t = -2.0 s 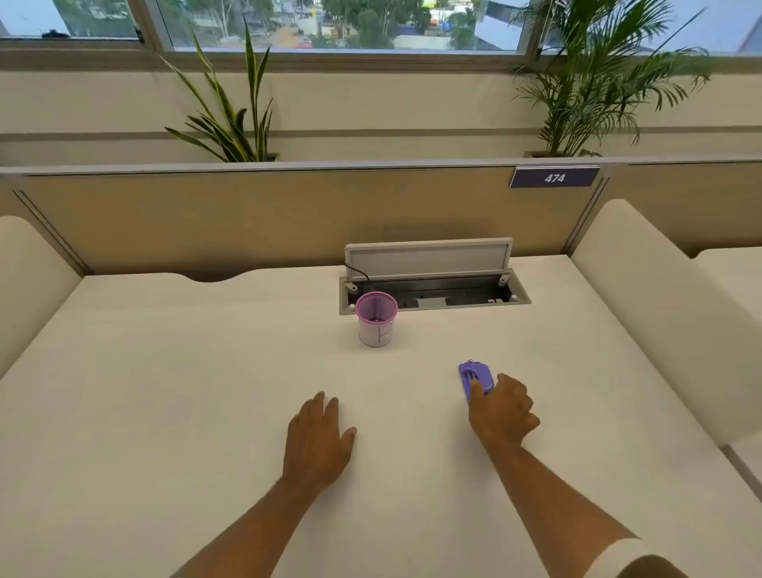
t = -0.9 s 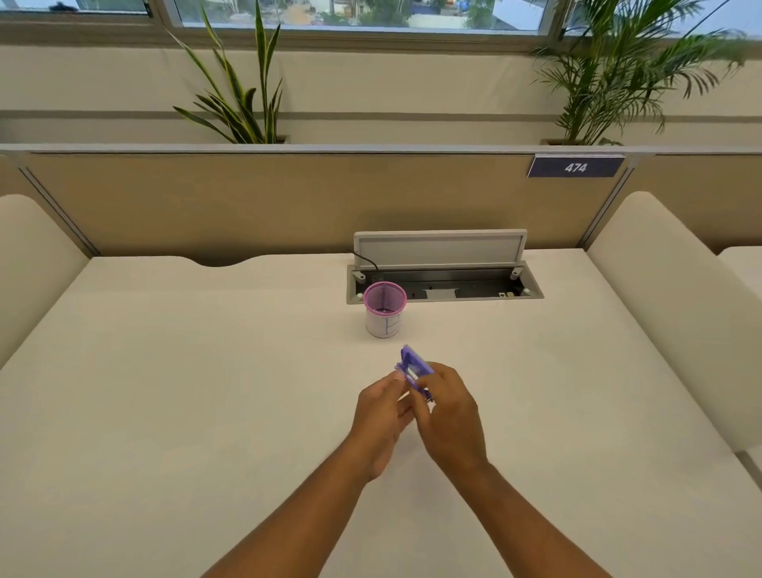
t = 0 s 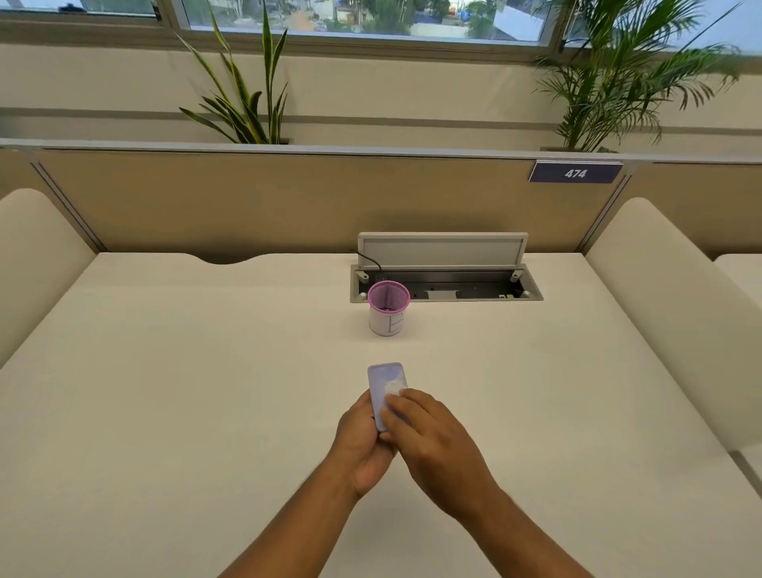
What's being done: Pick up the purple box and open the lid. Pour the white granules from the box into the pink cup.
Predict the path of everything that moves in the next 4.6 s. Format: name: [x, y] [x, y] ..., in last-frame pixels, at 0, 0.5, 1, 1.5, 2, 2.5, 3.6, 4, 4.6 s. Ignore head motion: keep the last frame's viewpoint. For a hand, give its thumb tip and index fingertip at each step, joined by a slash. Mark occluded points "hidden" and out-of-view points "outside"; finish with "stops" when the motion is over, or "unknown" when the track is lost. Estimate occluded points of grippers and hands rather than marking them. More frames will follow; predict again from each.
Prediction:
purple plastic box: [388, 397] [390, 396] [390, 404] [384, 406] [380, 408] [374, 402] [374, 245] [380, 258] [385, 272]
clear plastic lid: [388, 393] [390, 393] [404, 372] [458, 380] [463, 415] [462, 416] [459, 407] stops
left hand: [386, 388]/[406, 393] [387, 387]/[408, 395] [387, 394]/[406, 393] [384, 409]/[397, 402] [379, 412]/[386, 409] [369, 406]/[382, 399] [365, 241]/[374, 243] [375, 243]/[377, 252] [378, 255]/[379, 257]
right hand: [397, 428]/[388, 410] [394, 427]/[387, 411] [411, 393]/[418, 376] [482, 388]/[483, 382] [484, 441]/[483, 442] [484, 417]/[477, 426] [422, 290]/[413, 288] [405, 261]/[409, 252] [388, 302]/[396, 274]

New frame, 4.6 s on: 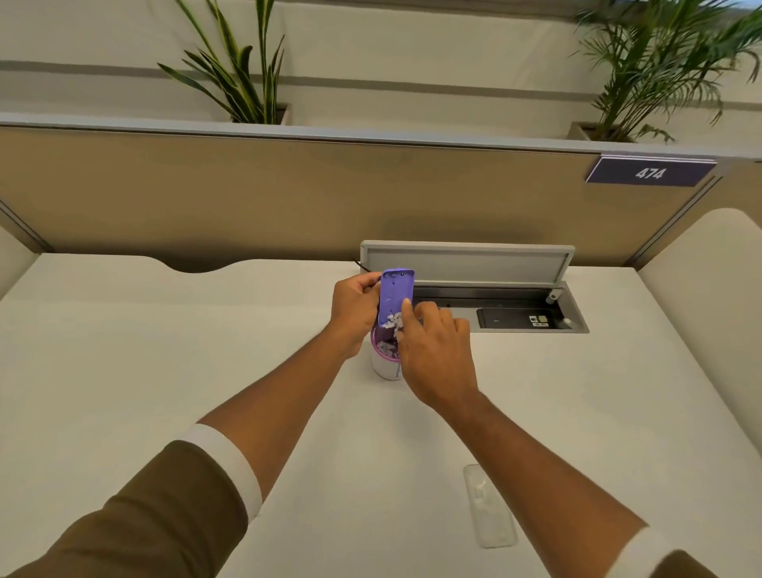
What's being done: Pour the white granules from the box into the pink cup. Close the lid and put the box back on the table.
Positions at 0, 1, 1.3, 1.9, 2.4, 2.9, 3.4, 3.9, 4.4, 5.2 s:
purple plastic box: [394, 301] [401, 305] [400, 305] [404, 310] [399, 303] [382, 279] [377, 272] [386, 379] [374, 488] [390, 546]
clear plastic lid: [489, 505] [489, 505] [489, 505] [489, 505] [489, 505] [489, 505] [489, 505] [489, 505] [496, 519] [484, 530]
left hand: [386, 281]/[388, 280] [390, 285]/[392, 277] [389, 285]/[392, 277] [395, 286]/[400, 278] [389, 284]/[390, 275] [375, 267]/[378, 262] [356, 263]/[380, 254] [368, 368]/[387, 357] [364, 483]/[381, 470] [360, 511]/[395, 508]
right hand: [397, 345]/[410, 308] [391, 355]/[407, 326] [390, 357]/[405, 333] [390, 354]/[402, 332] [394, 351]/[407, 342] [401, 340]/[402, 321] [442, 377]/[448, 360] [493, 471]/[505, 455] [481, 530]/[516, 522] [502, 521]/[494, 496]

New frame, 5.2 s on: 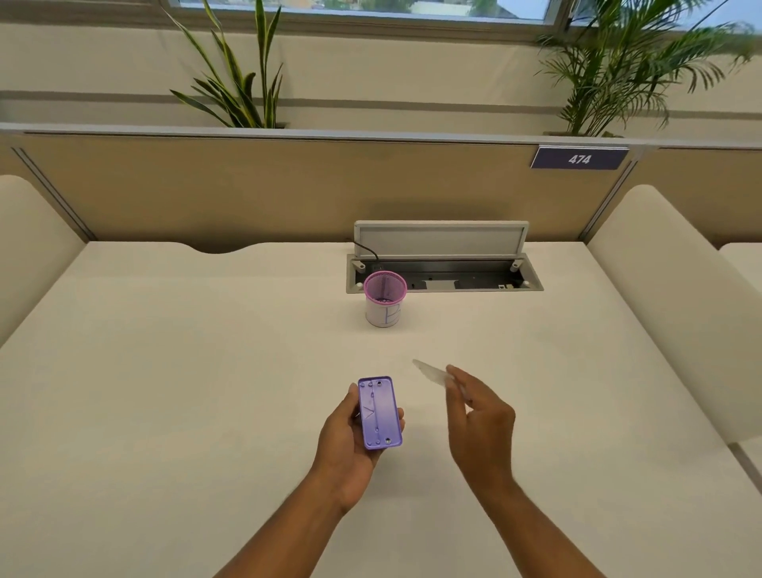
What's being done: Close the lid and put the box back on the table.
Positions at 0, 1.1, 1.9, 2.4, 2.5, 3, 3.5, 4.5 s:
purple plastic box: [380, 412] [388, 404] [392, 396] [384, 392] [385, 392] [387, 395] [400, 402] [405, 409]
clear plastic lid: [441, 378] [389, 400] [392, 394] [384, 391] [385, 391] [386, 395] [399, 402] [405, 409]
left hand: [357, 388]/[383, 390] [366, 387]/[395, 392] [377, 378]/[402, 385] [364, 372]/[388, 371] [361, 372]/[386, 368] [364, 375]/[388, 371] [377, 379]/[406, 376] [379, 391]/[408, 382]
right hand: [456, 383]/[452, 371] [396, 436]/[387, 410] [408, 434]/[387, 411] [409, 403]/[408, 399] [410, 403]/[403, 413] [409, 409]/[405, 419] [418, 380]/[415, 401] [420, 370]/[422, 366]

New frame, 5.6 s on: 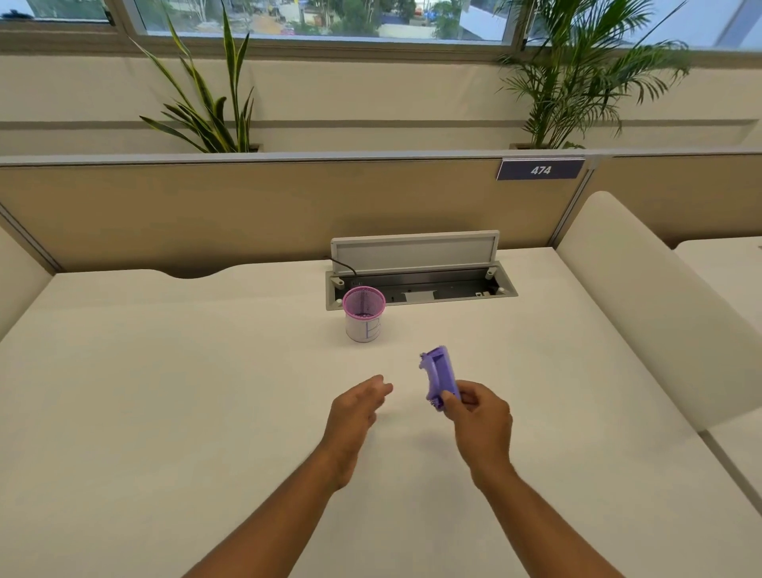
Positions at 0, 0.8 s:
purple plastic box: [439, 377] [456, 391]
left hand: [385, 384]/[385, 376] [350, 433]/[339, 397]
right hand: [446, 393]/[448, 388] [472, 402]/[472, 406]

